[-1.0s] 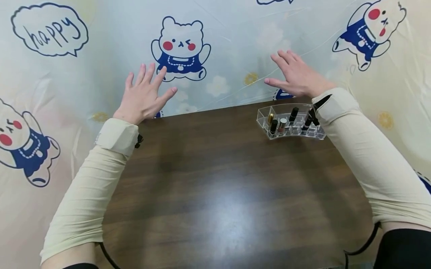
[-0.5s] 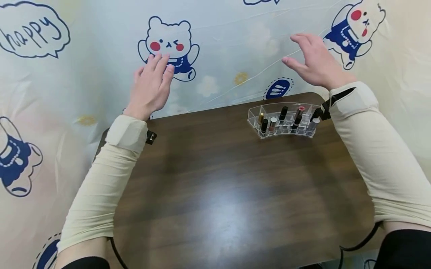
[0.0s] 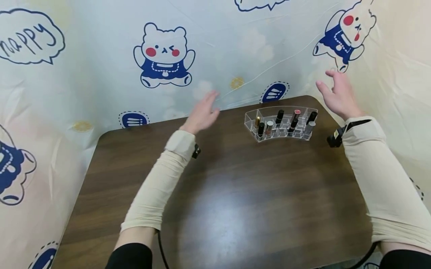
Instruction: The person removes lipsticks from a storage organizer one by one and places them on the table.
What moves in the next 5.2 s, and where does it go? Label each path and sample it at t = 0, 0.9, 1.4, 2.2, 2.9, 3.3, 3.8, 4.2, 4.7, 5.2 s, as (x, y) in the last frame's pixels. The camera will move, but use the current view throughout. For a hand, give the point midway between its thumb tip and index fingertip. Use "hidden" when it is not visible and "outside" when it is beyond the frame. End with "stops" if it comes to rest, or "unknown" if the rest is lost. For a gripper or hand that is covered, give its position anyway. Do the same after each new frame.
clear acrylic lipstick organizer: (280, 123) (280, 123) (282, 123) (281, 124) (270, 125) (259, 126) (244, 127) (230, 129) (216, 130) (205, 131)
silver lipstick with white top: (309, 129) (309, 129) (309, 127) (309, 129) (298, 131) (286, 131) (271, 132) (257, 133) (243, 134) (232, 133)
black lipstick: (312, 118) (312, 118) (311, 118) (310, 118) (299, 120) (287, 120) (272, 122) (258, 123) (243, 123) (232, 122)
right hand: (317, 76) (305, 118) (299, 120) (300, 120) (292, 125) (281, 125) (267, 127) (255, 128) (240, 128) (230, 127)

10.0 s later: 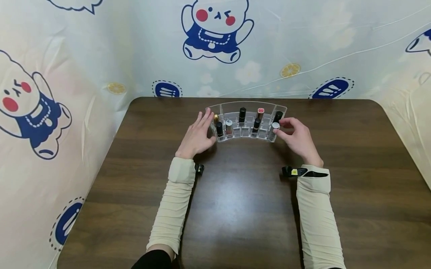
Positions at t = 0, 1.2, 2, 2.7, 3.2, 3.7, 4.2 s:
right hand: (271, 127) (269, 129) (269, 130) (271, 127) (272, 124) (269, 124) (260, 125)

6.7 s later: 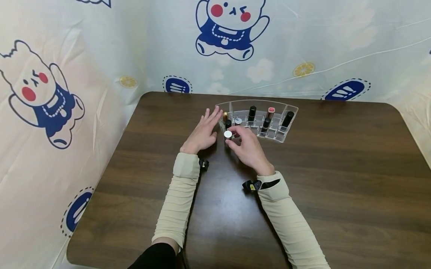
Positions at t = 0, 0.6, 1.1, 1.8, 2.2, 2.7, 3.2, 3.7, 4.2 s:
right hand: (220, 136) (219, 139) (219, 140) (219, 140) (219, 141) (223, 137) (251, 120) (286, 111) (292, 113)

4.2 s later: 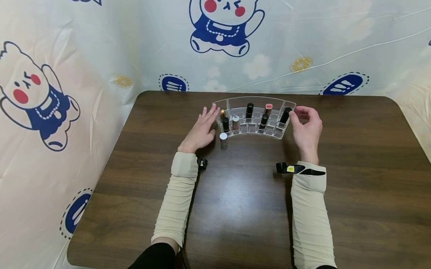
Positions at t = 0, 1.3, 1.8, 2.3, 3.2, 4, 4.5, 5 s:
right hand: (289, 109) (280, 115) (279, 116) (280, 116) (284, 112) (282, 110) (281, 111) (276, 112)

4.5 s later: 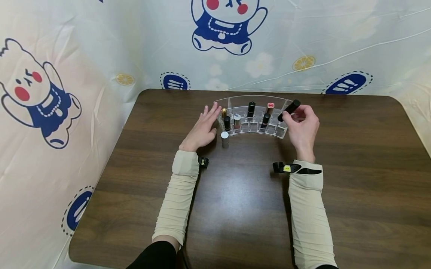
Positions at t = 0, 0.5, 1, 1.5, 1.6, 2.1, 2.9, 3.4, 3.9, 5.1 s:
black lipstick: (290, 111) (284, 111) (275, 114) (267, 115) (266, 115) (260, 119) (251, 123) (250, 125) (247, 128) (244, 133)
right hand: (283, 110) (278, 111) (269, 113) (262, 116) (261, 116) (254, 118) (246, 123) (244, 125) (241, 128) (237, 133)

